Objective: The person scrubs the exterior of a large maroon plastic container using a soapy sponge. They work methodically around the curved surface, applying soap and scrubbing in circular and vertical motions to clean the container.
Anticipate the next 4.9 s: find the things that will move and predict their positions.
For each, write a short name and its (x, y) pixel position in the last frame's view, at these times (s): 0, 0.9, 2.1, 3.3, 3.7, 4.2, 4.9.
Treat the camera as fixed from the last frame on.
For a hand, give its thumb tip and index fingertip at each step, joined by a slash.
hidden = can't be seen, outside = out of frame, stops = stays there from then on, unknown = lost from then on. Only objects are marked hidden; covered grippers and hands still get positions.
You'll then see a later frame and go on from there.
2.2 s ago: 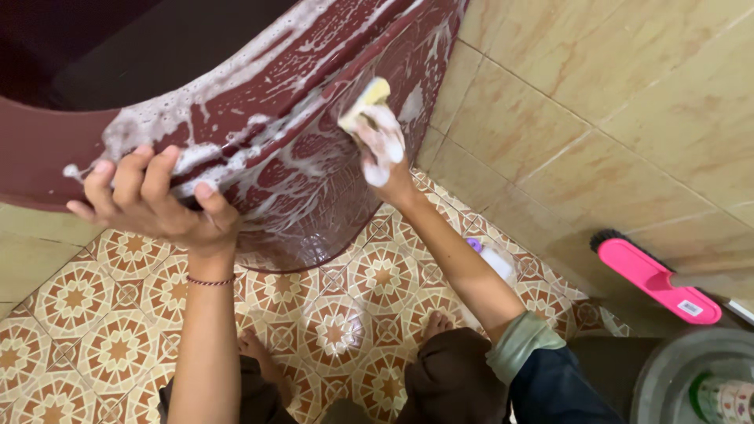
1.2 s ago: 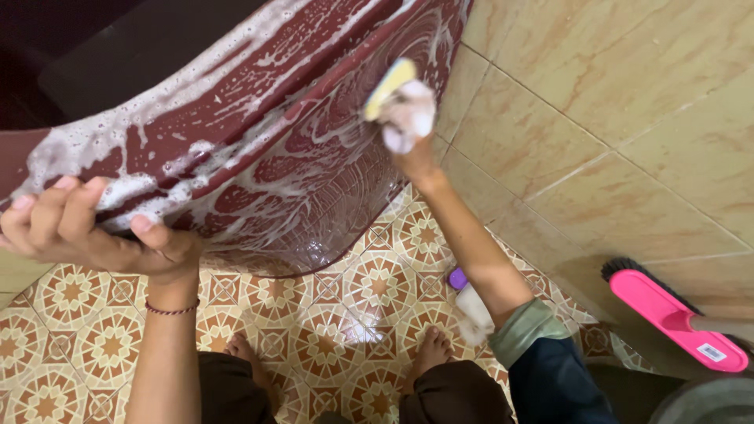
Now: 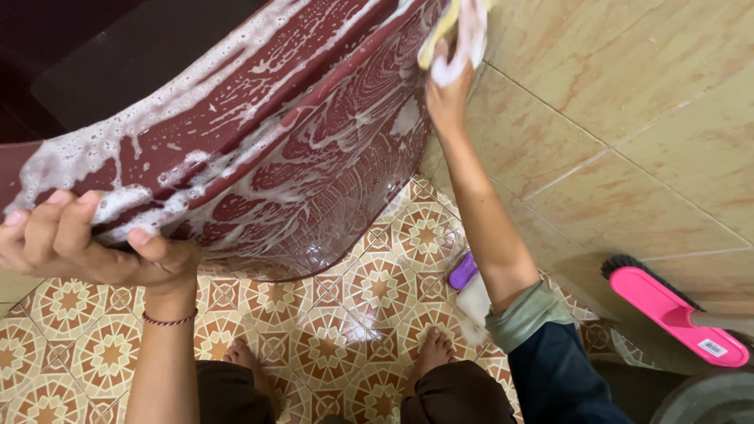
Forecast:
yellow soapy sponge: (443, 32) (417, 93) (357, 105) (291, 173) (312, 201) (283, 251) (269, 243)
left hand: (137, 231)/(99, 205) (133, 228)/(91, 201) (138, 220)/(106, 199) (133, 218)/(110, 192) (63, 233)/(49, 197) (22, 263)/outside (16, 265)/outside
right hand: (442, 46)/(463, 4) (410, 105)/(430, 82) (345, 134)/(371, 103) (279, 206)/(307, 163) (301, 208)/(331, 177) (269, 251)/(300, 222) (252, 249)/(282, 223)

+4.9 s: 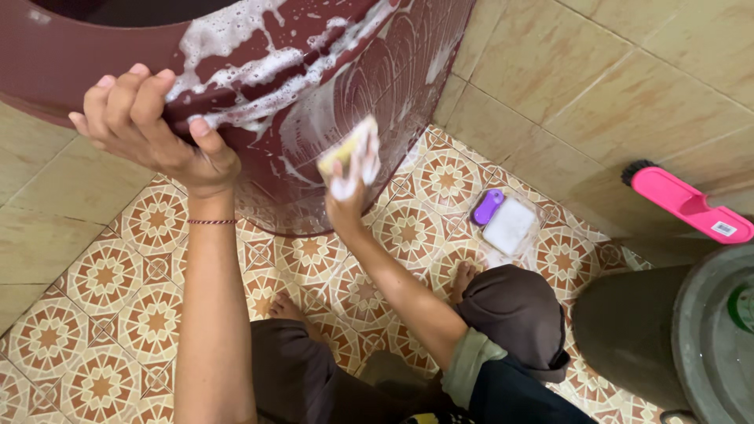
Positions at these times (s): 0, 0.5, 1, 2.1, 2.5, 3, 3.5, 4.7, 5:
yellow soapy sponge: (348, 150) (343, 173) (327, 171) (353, 123) (377, 123) (377, 139) (383, 73) (408, 56) (403, 129)
left hand: (198, 115)/(171, 78) (195, 114)/(170, 78) (195, 115)/(170, 80) (194, 112)/(160, 78) (193, 116)/(157, 83) (187, 118)/(156, 88) (183, 116)/(152, 88) (259, 107)/(229, 84) (259, 109)/(227, 89)
right hand: (334, 156)/(358, 130) (327, 181)/(354, 150) (307, 179)/(339, 146) (346, 145)/(371, 108) (367, 140)/(388, 109) (374, 145)/(392, 119) (374, 98)/(390, 55) (387, 85)/(417, 51) (392, 129)/(412, 108)

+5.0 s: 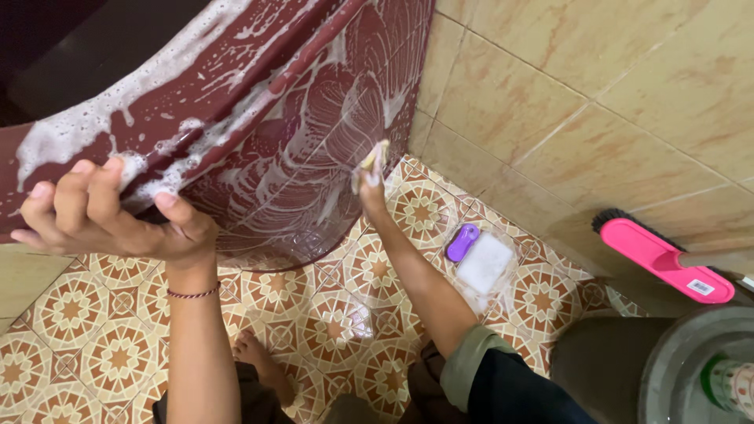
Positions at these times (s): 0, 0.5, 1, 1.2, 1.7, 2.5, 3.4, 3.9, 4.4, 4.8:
yellow soapy sponge: (371, 163) (359, 137) (363, 102) (377, 138) (382, 82) (397, 128) (391, 114) (389, 148) (372, 152) (365, 131)
left hand: (161, 192)/(127, 172) (162, 191)/(118, 163) (142, 194)/(94, 169) (134, 203)/(81, 175) (136, 201)/(74, 175) (134, 196)/(76, 176) (112, 208)/(64, 222) (123, 210)/(82, 189) (142, 196)/(77, 179) (161, 180)/(99, 152)
right hand: (359, 164)/(381, 140) (353, 158)/(373, 127) (360, 137)/(373, 96) (370, 152)/(387, 122) (373, 113)/(393, 76) (391, 136)/(409, 114) (380, 134)/(399, 102) (384, 147)/(400, 130) (359, 168)/(380, 141) (358, 160)/(376, 125)

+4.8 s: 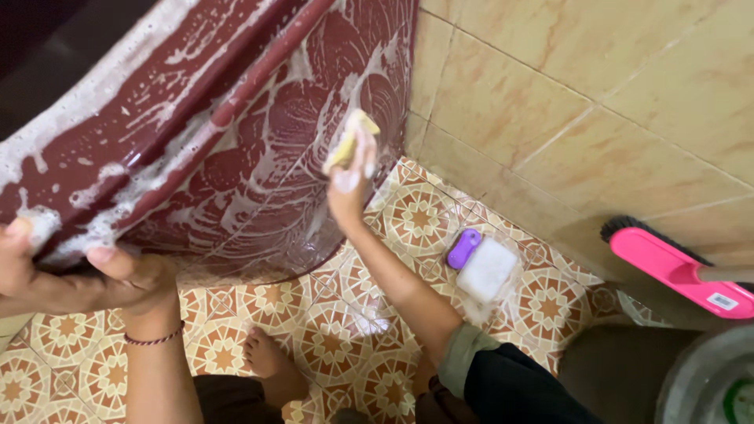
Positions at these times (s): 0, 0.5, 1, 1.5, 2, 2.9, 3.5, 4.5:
yellow soapy sponge: (350, 141) (341, 171) (329, 223) (310, 253) (284, 251) (271, 244) (257, 237) (186, 266)
left hand: (100, 248)/(25, 225) (93, 259)/(44, 249) (84, 256)/(43, 244) (94, 255)/(20, 240) (187, 291)/(65, 321) (150, 302)/(74, 300) (127, 302)/(114, 282) (107, 318)/(115, 285)
right hand: (345, 172)/(361, 135) (333, 189)/(352, 159) (323, 218)/(337, 196) (299, 250)/(317, 224) (274, 265)/(287, 241) (279, 268)/(253, 268) (265, 261)/(232, 259) (200, 274)/(162, 291)

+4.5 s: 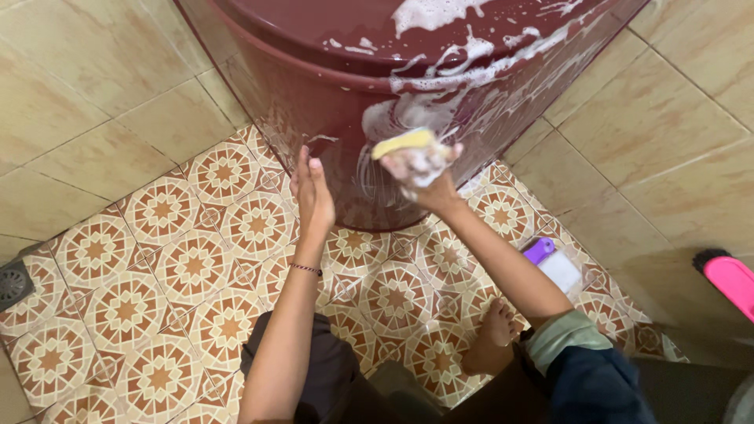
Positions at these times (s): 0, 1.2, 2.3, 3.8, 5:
yellow soapy sponge: (402, 145) (503, 22) (443, 140) (435, 199) (426, 189)
left hand: (315, 164)/(304, 150) (348, 30)/outside (396, 44)/(385, 15) (326, 253)/(317, 256) (323, 165)/(270, 151)
right hand: (394, 160)/(387, 153) (483, 78)/(495, 41) (420, 150)/(456, 132) (435, 197)/(451, 185) (429, 192)/(425, 189)

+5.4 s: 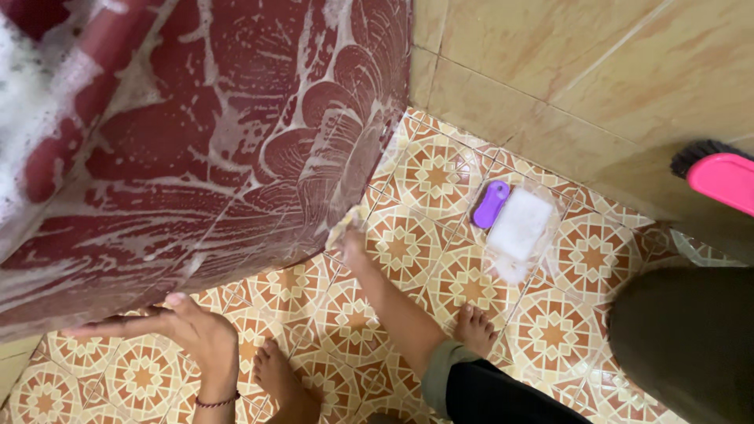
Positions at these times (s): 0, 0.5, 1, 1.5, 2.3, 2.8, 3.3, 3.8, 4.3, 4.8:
yellow soapy sponge: (343, 226) (333, 232) (314, 244) (310, 247) (333, 230) (338, 227) (324, 222) (284, 226) (213, 236) outside
left hand: (168, 294)/(79, 341) (152, 306)/(78, 334) (145, 311)/(135, 303) (138, 325)/(144, 292) (145, 325)/(163, 296) (154, 323)/(168, 297) (175, 308)/(162, 299) (162, 318)/(152, 304) (129, 333)/(118, 314) (136, 321)/(124, 302)
right hand: (346, 220)/(349, 211) (332, 231)/(342, 216) (319, 235)/(325, 222) (317, 248)/(327, 230) (325, 232)/(329, 222) (333, 229)/(340, 218) (311, 238)/(322, 220) (280, 241)/(269, 248) (222, 241)/(171, 288) outside

